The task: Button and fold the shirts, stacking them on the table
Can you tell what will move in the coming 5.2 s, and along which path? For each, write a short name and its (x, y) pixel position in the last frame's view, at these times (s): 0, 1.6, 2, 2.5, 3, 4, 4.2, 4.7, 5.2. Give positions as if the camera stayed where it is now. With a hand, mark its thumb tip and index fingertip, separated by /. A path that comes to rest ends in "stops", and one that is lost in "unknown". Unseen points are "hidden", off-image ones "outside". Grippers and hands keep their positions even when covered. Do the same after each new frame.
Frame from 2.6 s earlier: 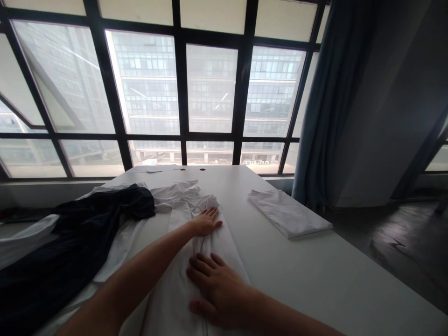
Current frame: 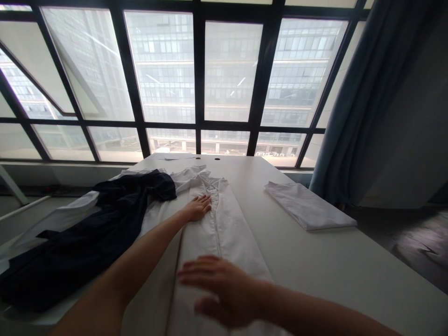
white shirt: (216, 247) (213, 235) (212, 240) (208, 234) (209, 234) (210, 240) (210, 240) (210, 240) (202, 242)
left hand: (211, 207)/(212, 200) (189, 225)/(191, 223) (190, 212)/(189, 211) (184, 204)/(181, 204) (184, 228)/(175, 215) (173, 278)/(183, 263) (192, 253)/(188, 254) (204, 263)/(208, 239) (187, 229)/(184, 216)

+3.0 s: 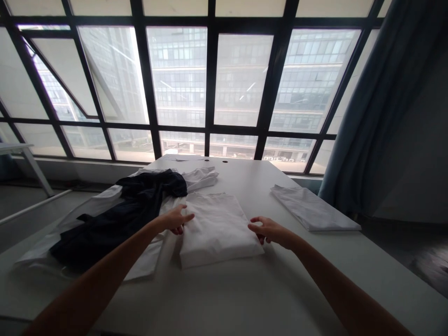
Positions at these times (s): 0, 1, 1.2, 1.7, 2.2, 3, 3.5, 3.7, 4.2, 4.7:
white shirt: (217, 229) (219, 233) (219, 233) (219, 233) (211, 234) (236, 258) (225, 240) (225, 238) stops
left hand: (196, 221)/(187, 210) (187, 260)/(195, 251) (204, 240)/(200, 242) (213, 251)/(217, 232) (198, 223)/(195, 212) (212, 240)/(210, 225) (198, 220)/(197, 210) (202, 221)/(203, 210) (211, 234)/(206, 219) (197, 227)/(192, 214)
right hand: (248, 225)/(250, 224) (255, 260)/(254, 252) (247, 241)/(249, 236) (221, 255)/(223, 231) (222, 253)/(224, 231) (219, 228)/(221, 215) (211, 230)/(212, 216) (201, 260)/(198, 237) (248, 225)/(251, 215) (251, 222)/(254, 228)

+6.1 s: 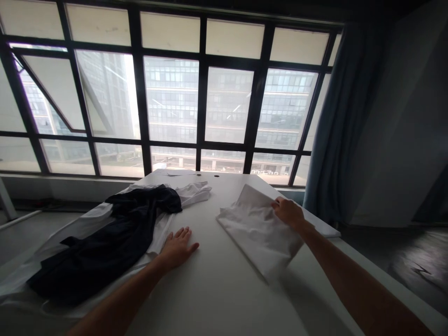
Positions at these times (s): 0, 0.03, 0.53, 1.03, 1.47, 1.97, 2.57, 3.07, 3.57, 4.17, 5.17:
white shirt: (260, 231) (261, 228) (300, 208) (301, 213) (302, 218) stops
dark navy shirt: (112, 239) (112, 239) (112, 239) (112, 239) (112, 239) (112, 239) (115, 239) (146, 258) (154, 254) (184, 258) (205, 247)
left hand: (197, 243)/(191, 231) (197, 243)/(191, 231) (196, 243)/(191, 232) (196, 244)/(191, 232) (197, 244)/(191, 232) (167, 226)/(163, 222) (173, 223)/(175, 223) (222, 283)/(219, 277) (217, 275)/(216, 274) (174, 254)/(179, 243) (161, 259)/(185, 250)
right hand: (273, 204)/(275, 204) (274, 201)/(276, 201) (304, 184)/(314, 183) unknown

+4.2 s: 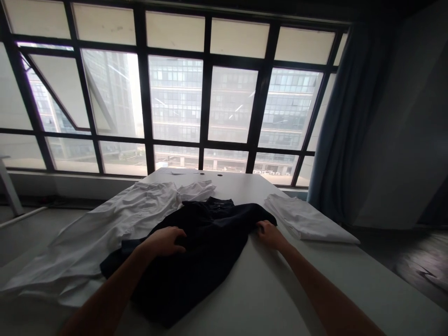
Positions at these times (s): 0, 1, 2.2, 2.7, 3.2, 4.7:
dark navy shirt: (193, 252) (213, 242) (232, 230) (230, 278) (227, 278) (217, 271)
left hand: (182, 249)/(186, 239) (169, 253)/(192, 246) (187, 230)/(187, 231) (197, 242)/(197, 235) (188, 231)/(190, 231) (155, 215)/(157, 207)
right hand: (256, 228)/(254, 223) (263, 238)/(252, 225) (273, 216)/(269, 224) (263, 230)/(260, 231) (257, 237)/(254, 233) (262, 209)/(262, 208)

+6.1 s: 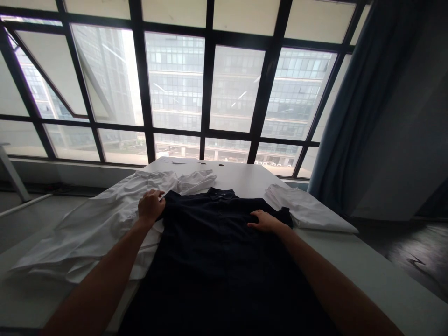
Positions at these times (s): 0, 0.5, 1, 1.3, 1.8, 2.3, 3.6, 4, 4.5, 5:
dark navy shirt: (221, 261) (223, 262) (219, 258) (219, 250) (222, 251) (221, 241) (220, 246) (221, 245) (220, 244) (220, 240)
left hand: (164, 198)/(165, 193) (190, 245)/(199, 226) (214, 221)/(214, 217) (218, 209)/(218, 210) (221, 210)/(221, 213) (223, 206)/(222, 209) unknown
right hand: (249, 226)/(250, 216) (256, 237)/(259, 221) (222, 209)/(228, 211) (220, 211)/(222, 209) (226, 206)/(223, 208) (224, 208)/(223, 209) (222, 208)/(224, 209) (225, 208)/(224, 210) (227, 205)/(228, 207) (235, 206)/(239, 200)

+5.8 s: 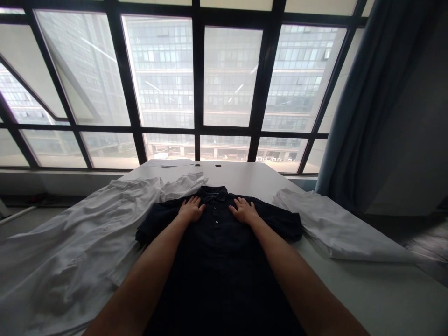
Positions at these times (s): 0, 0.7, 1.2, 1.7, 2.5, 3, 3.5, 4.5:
dark navy shirt: (217, 259) (218, 277) (218, 275) (218, 272) (222, 276) (220, 275) (221, 255) (222, 256)
left hand: (204, 205)/(201, 200) (157, 212)/(152, 212) (153, 211)/(147, 217) unknown
right hand: (230, 206)/(235, 200) (276, 229)/(278, 229) (277, 235)/(279, 230) (276, 236)/(278, 230) (280, 230)/(285, 228) (282, 232)/(287, 231) (277, 231)/(275, 220) (276, 231)/(283, 222)

